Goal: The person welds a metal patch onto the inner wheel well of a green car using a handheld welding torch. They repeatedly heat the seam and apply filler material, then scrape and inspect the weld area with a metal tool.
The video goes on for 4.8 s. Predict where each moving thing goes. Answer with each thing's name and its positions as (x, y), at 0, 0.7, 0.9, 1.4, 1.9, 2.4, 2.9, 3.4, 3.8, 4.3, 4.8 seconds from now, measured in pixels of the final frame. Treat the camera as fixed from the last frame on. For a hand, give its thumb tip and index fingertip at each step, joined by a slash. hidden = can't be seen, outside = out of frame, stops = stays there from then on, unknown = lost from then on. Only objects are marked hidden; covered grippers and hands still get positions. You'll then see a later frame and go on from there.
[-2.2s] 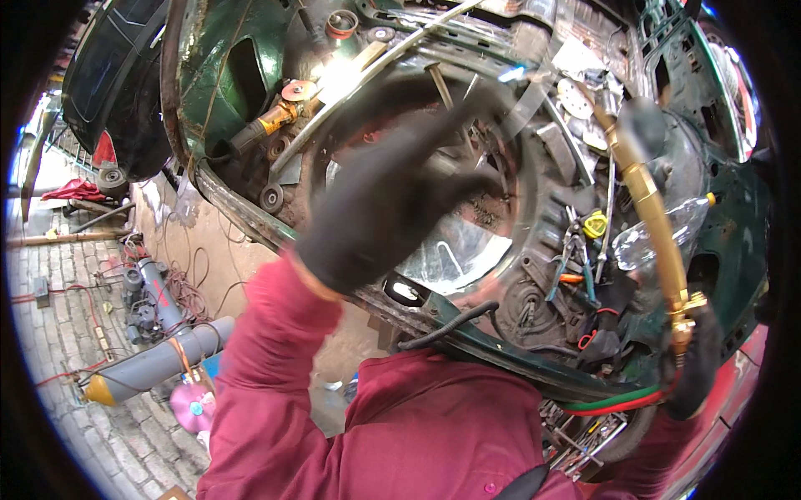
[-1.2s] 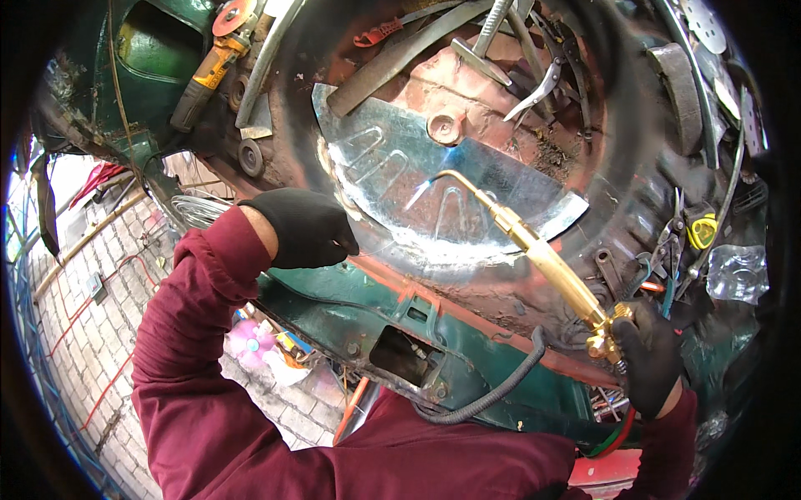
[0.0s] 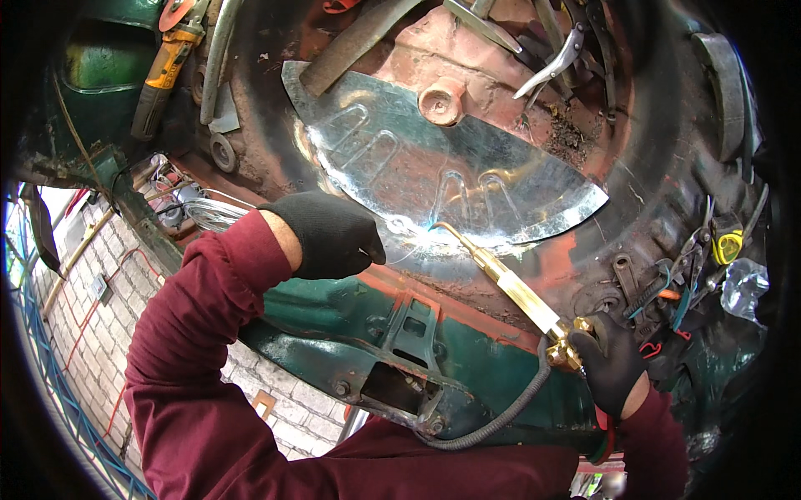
brass welding torch: (509, 282) (510, 283) (509, 284) (510, 283) (508, 283) (517, 274) (588, 45) (500, 164) (507, 225) (501, 239) (499, 243)
right hand: (575, 336)/(579, 334) (573, 330)/(574, 333) (572, 330)/(573, 332) (572, 329)/(572, 332) (571, 328)/(574, 333) (590, 331)/(591, 333) (727, 108)/(716, 138) (622, 198)/(638, 216) (599, 252)/(604, 255) (579, 264)/(585, 262) (576, 265)/(585, 265)

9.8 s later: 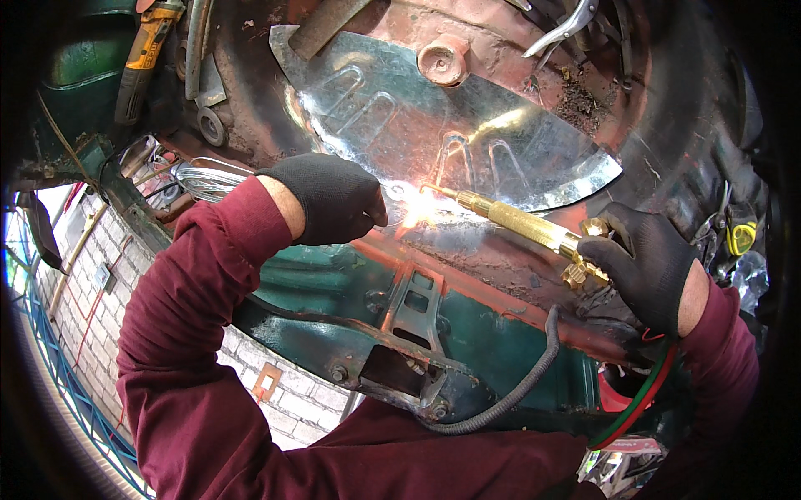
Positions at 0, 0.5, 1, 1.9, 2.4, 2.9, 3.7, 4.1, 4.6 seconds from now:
brass welding torch: (507, 216) (507, 217) (510, 191) (530, 231) (523, 243) (521, 246) (520, 247) (532, 224) (709, 184)
coil of silver filler wire: (210, 182) (210, 182) (187, 182) (199, 195) (212, 189) (215, 187) (216, 185) (173, 196) (162, 188)
left hand: (366, 223)/(373, 220) (366, 223)/(372, 224) (360, 211)/(368, 208) (365, 224)/(372, 221) (366, 224)/(373, 224) (368, 224)/(374, 223) (369, 223)/(376, 224) (353, 204)/(361, 195) (314, 156)/(317, 136)
right hand: (590, 244)/(599, 245) (592, 246)/(599, 245) (620, 238)/(615, 243) (608, 283)/(601, 281) (596, 286)/(593, 287) (591, 288)/(590, 290) (590, 287)/(587, 289) (619, 294)/(610, 290) (694, 406)/(687, 367)

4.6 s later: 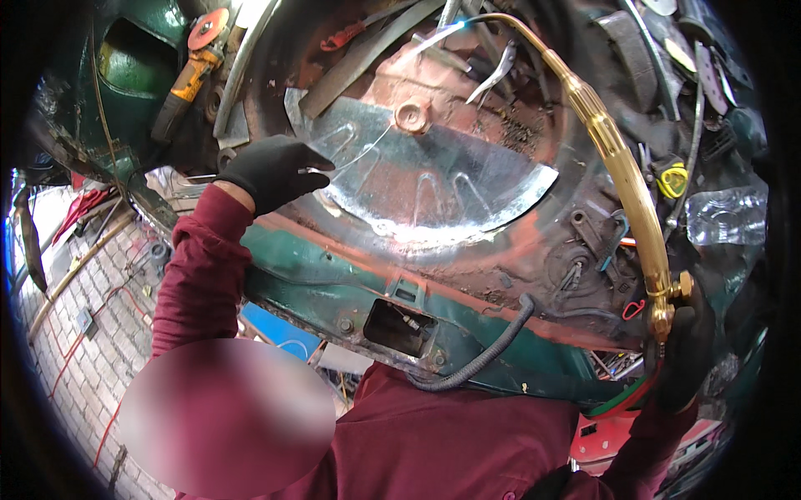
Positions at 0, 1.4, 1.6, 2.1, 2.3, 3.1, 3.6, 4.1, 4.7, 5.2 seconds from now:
brass welding torch: (607, 140) (697, 287) (691, 270) (688, 261) (695, 268) (688, 273) (690, 284) stops
coil of silver filler wire: (200, 190) (307, 103) (334, 90) (364, 88) (365, 87) (397, 84) stops
left hand: (324, 180)/(325, 169) (421, 76)/(430, 52) (437, 69)/(444, 47) (456, 94)/(466, 65) (442, 92)/(454, 59) (399, 53)/(395, 27) (391, 119)/(398, 79) (519, 208)/(530, 178) (234, 217)/(227, 187) (243, 213)/(234, 194)
right hand: (679, 305)/(661, 293) (678, 368)/(688, 346) (673, 353)/(697, 334) (664, 352)/(676, 338) (665, 356)/(682, 342) (665, 356)/(685, 342) (602, 369)/(623, 358) (607, 363)/(627, 355) (623, 356)/(635, 346) (641, 346)/(647, 333)

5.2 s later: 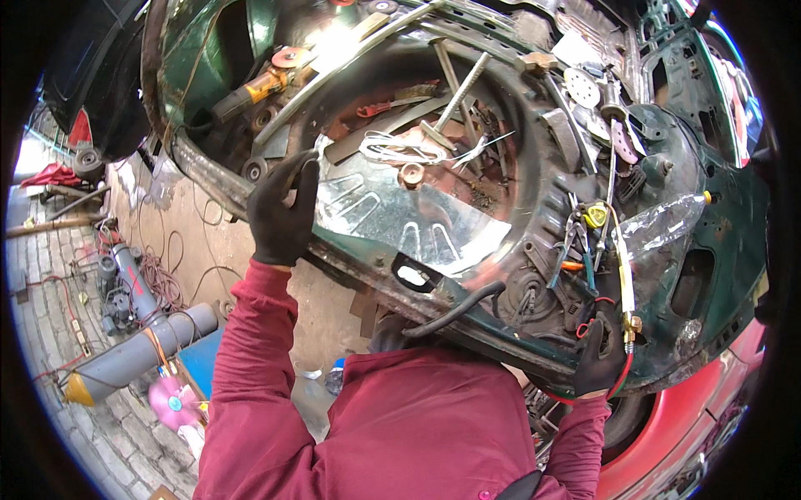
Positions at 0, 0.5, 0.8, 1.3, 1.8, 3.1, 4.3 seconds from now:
long flat metal file: (382, 126) (382, 126) (382, 126) (382, 126) (425, 110) (409, 109) (147, 292)
left hand: (314, 168)/(312, 154) (318, 158)/(313, 145) (319, 149)/(315, 139) (362, 176)/(359, 160) (401, 124)/(390, 119) (394, 130)/(389, 111) (86, 266)/(88, 239)
right hand: (599, 326)/(602, 318) (602, 315)/(602, 308) (592, 319)/(596, 306) (586, 330)/(592, 318) (590, 349)/(594, 334) (587, 365)/(590, 349) (589, 322)/(594, 308)

